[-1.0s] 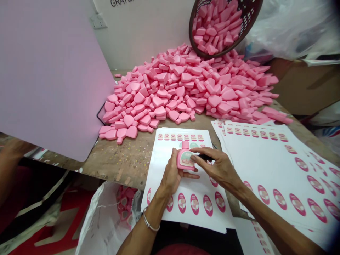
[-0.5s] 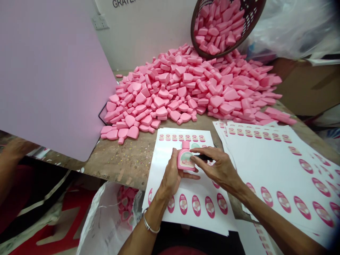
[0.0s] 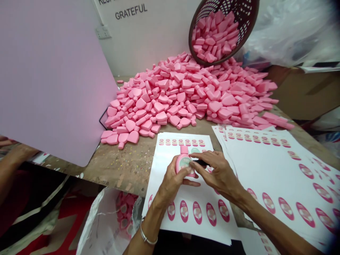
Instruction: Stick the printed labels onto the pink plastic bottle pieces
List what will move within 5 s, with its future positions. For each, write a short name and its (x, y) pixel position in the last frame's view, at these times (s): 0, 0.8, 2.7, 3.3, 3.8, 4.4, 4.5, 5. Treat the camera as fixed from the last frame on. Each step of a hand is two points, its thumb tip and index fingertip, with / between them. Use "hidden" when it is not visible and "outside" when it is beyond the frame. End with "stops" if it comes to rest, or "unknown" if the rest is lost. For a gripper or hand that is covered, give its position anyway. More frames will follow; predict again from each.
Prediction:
pink plastic bottle: hidden hidden (152, 127) (181, 221) (179, 166) stops
black tweezers: (202, 163) (207, 160) (151, 134) (203, 192) (196, 156) (196, 159) (197, 161) (203, 166)
pale green printed label: hidden hidden (184, 160) (184, 160) (184, 160) (184, 161) (184, 161) (182, 171)
left hand: (191, 165)/(191, 157) (181, 160)/(194, 166) outside (181, 208)/(189, 211) (183, 158)/(182, 161) (181, 159)/(183, 160) (181, 159)/(182, 160) (170, 156)/(186, 161)
right hand: (193, 162)/(189, 156) (202, 161)/(198, 155) (148, 137)/(153, 136) (196, 206)/(191, 193) (195, 156)/(195, 158) (190, 160)/(194, 160) (191, 160)/(195, 161) (192, 163)/(189, 160)

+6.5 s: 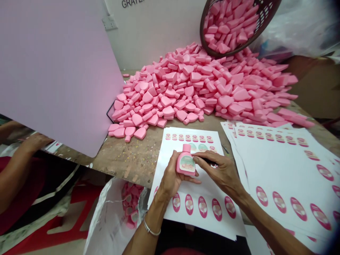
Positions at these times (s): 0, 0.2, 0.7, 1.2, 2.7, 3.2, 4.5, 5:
pink plastic bottle: (186, 161) (186, 161) (187, 162) (187, 161) (189, 166) (187, 168) (186, 167) (156, 200)
black tweezers: (208, 161) (208, 161) (208, 161) (211, 161) (204, 162) (207, 163) (201, 164) (209, 136)
pale green printed label: (187, 164) (187, 163) (187, 164) (187, 164) (188, 176) (187, 175) (182, 174) (154, 204)
left hand: (178, 151)/(192, 154) (176, 150)/(193, 153) (183, 156)/(192, 154) (177, 151)/(194, 154) (182, 157)/(193, 156) (175, 157)/(195, 159) (191, 170)/(192, 158) (162, 198)/(164, 192)
right hand: (196, 158)/(192, 156) (195, 158)/(192, 156) (196, 158)/(193, 156) (197, 157)/(194, 156) (194, 165)/(200, 170) (194, 164)/(203, 170) (194, 161)/(203, 155) (196, 137)/(198, 130)

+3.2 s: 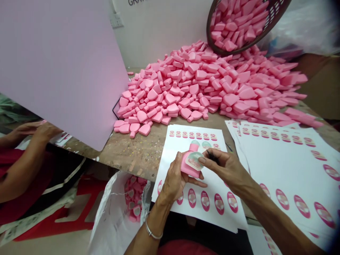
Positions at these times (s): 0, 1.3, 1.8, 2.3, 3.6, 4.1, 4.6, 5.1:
pink plastic bottle: (191, 161) (191, 161) (161, 191) hidden hidden hidden hidden hidden
pink plastic bottle: hidden hidden hidden (195, 119) (204, 143) (204, 143) (203, 150) (202, 149)
black tweezers: (211, 157) (205, 158) (213, 133) (192, 114) (217, 139) (235, 135) (227, 149) (226, 149)
pale green printed label: (195, 161) (190, 163) (159, 194) hidden hidden hidden hidden hidden
pale green printed label: (207, 145) (207, 145) (207, 145) (207, 145) (207, 145) (217, 137) (203, 152) (202, 152)
left hand: (180, 151)/(199, 153) (196, 163)/(196, 153) (166, 189)/(168, 185) (165, 168)/(164, 160) (210, 138)/(206, 141) (202, 134)/(205, 141) (190, 137)/(207, 143) (189, 137)/(207, 142)
right hand: (199, 157)/(207, 164) (198, 156)/(207, 150) (200, 134)/(203, 127) (189, 119)/(190, 119) (212, 140)/(214, 141) (223, 133)/(223, 137) (211, 146)/(206, 144) (209, 146)/(206, 144)

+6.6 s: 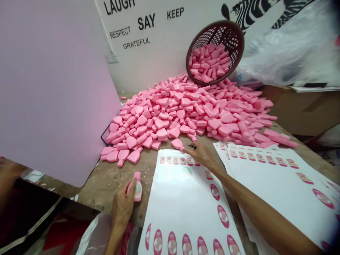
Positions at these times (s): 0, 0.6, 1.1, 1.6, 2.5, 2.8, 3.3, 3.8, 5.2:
pink plastic bottle: (178, 145) (184, 198) (181, 176) (181, 176) (182, 178) (182, 180) (181, 180) (184, 183) (146, 177)
pink plastic bottle: hidden (179, 139) (179, 139) (179, 139) (179, 139) (179, 139) (179, 139) (179, 139) (177, 160)
black tweezers: (192, 147) (205, 171) (197, 169) (196, 170) (205, 179) (203, 180) (203, 181) (211, 168) (185, 161)
pale green printed label: (138, 189) (131, 189) stops
pale green printed label: (187, 171) (187, 171) (187, 171) (188, 172) (185, 180) (183, 182) (183, 183) (185, 186) (145, 177)
left hand: (137, 181)/(139, 186) (190, 191)/(192, 195) (187, 168)/(184, 171) (186, 169)/(184, 171) (171, 166)/(186, 170) (170, 167)/(188, 171) (169, 167)/(188, 172) (193, 190)/(192, 179) (163, 170)/(163, 167)
right hand: (185, 150)/(190, 148) (197, 175)/(193, 174) (195, 168)/(196, 170) (192, 168)/(195, 168) (190, 176)/(188, 171) (189, 179)/(187, 173) (188, 180)/(187, 174) (197, 171)/(201, 154) (175, 166)/(181, 160)

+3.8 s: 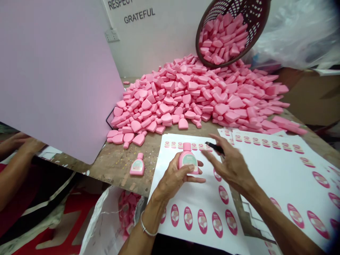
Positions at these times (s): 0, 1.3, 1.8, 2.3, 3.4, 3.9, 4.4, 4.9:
pink plastic bottle: (188, 160) (150, 157) stops
pink plastic bottle: (183, 123) (180, 142) (178, 169) (181, 173) (199, 197) (199, 197) (200, 197) (199, 194)
black tweezers: (215, 147) (188, 142) (228, 175) hidden (223, 196) (222, 197) (226, 199) (231, 198)
white printed label sheet: (196, 188) (196, 188) (196, 188) hidden (273, 180) stops
pale green printed label: (189, 162) (150, 157) stops
left hand: (197, 165)/(196, 157) (167, 150)/(167, 148) (184, 160)/(183, 164) (186, 166)/(185, 166) (205, 193)/(202, 191) (204, 193)/(202, 190) (205, 192)/(202, 189) (188, 180)/(204, 183)
right hand: (201, 150)/(205, 135) (179, 147)/(185, 142) (218, 172)/(226, 171) unknown

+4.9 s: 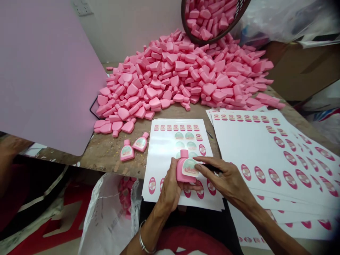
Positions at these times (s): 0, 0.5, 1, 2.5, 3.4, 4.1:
pink plastic bottle: (127, 152) (127, 152) (127, 152) (95, 157) (98, 158) (98, 158)
pink plastic bottle: (141, 143) (141, 143) (141, 143) (109, 140) stops
pink plastic bottle: (185, 168) (184, 168) (184, 167) (127, 146) stops
pink plastic bottle: (185, 106) (185, 106) (185, 106) hidden (184, 158) (185, 158)
black tweezers: (212, 168) (207, 169) (204, 168) hidden (204, 152) (202, 156)
pale green printed label: (126, 152) (126, 152) (126, 152) (96, 156) (98, 157) (98, 157)
pale green printed label: (140, 143) (140, 143) (140, 143) (108, 139) (109, 142) (109, 142)
pale green printed label: (190, 168) (186, 170) (184, 169) (127, 146) stops
left hand: (175, 158)/(190, 159) (172, 157)/(190, 159) (191, 171)/(191, 161) (124, 139)/(123, 140) (190, 152)/(189, 154) (190, 152)/(189, 153)

